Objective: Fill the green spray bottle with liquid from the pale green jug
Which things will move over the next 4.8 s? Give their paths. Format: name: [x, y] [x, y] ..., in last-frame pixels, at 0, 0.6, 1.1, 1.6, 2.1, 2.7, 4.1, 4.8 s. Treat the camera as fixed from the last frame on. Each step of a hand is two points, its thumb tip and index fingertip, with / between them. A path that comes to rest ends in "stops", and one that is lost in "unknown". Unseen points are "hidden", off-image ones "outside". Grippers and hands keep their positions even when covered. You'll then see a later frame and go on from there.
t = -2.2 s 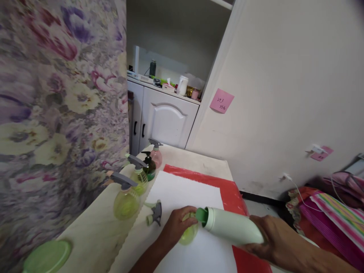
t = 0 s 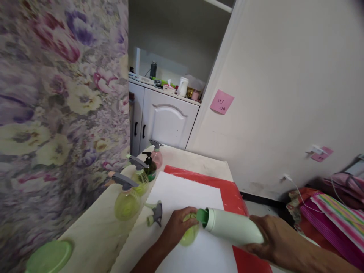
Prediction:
pale green jug: [238, 229] [238, 229] [238, 229] [238, 229] [238, 228] [238, 228] [241, 236] [210, 188]
green spray bottle body: [189, 231] [189, 231] [189, 230] [190, 230] [189, 230] [189, 230] [189, 231] [189, 222]
left hand: [197, 221]/[201, 215] [197, 221]/[201, 216] [197, 222]/[201, 216] [197, 221]/[201, 216] [197, 221]/[201, 216] [197, 221]/[201, 216] [195, 223]/[199, 217] [191, 226]/[197, 216]
right hand: [251, 245]/[250, 239] [251, 246]/[251, 240] [251, 245]/[251, 239] [249, 245]/[251, 238] [249, 245]/[250, 237] [248, 243]/[250, 236] [253, 239]/[248, 235] [221, 186]/[224, 199]

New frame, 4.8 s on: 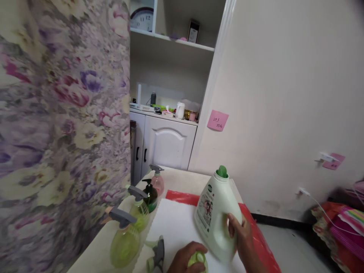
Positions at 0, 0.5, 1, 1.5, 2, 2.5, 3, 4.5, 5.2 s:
pale green jug: [218, 216] [212, 221] [213, 217] stops
green spray bottle body: [198, 264] [197, 264] [195, 272] outside outside outside outside stops
grey trigger spray head: [158, 254] [158, 254] [158, 254] [159, 255] [162, 252] [158, 247] [196, 255] [222, 242] [214, 270]
left hand: [200, 270]/[206, 254] outside/[205, 256] [191, 269]/[194, 246] [152, 270]/[157, 253] [150, 266]/[158, 256] [167, 253]/[163, 229] [198, 262]/[194, 241] [222, 254]/[214, 238] outside/[210, 265]
right hand: [229, 213]/[235, 230] [225, 233]/[227, 234] outside/[203, 251] outside/[206, 258] outside/[211, 270] outside/[210, 269] outside/[210, 267] outside/[208, 264] outside/[209, 262]

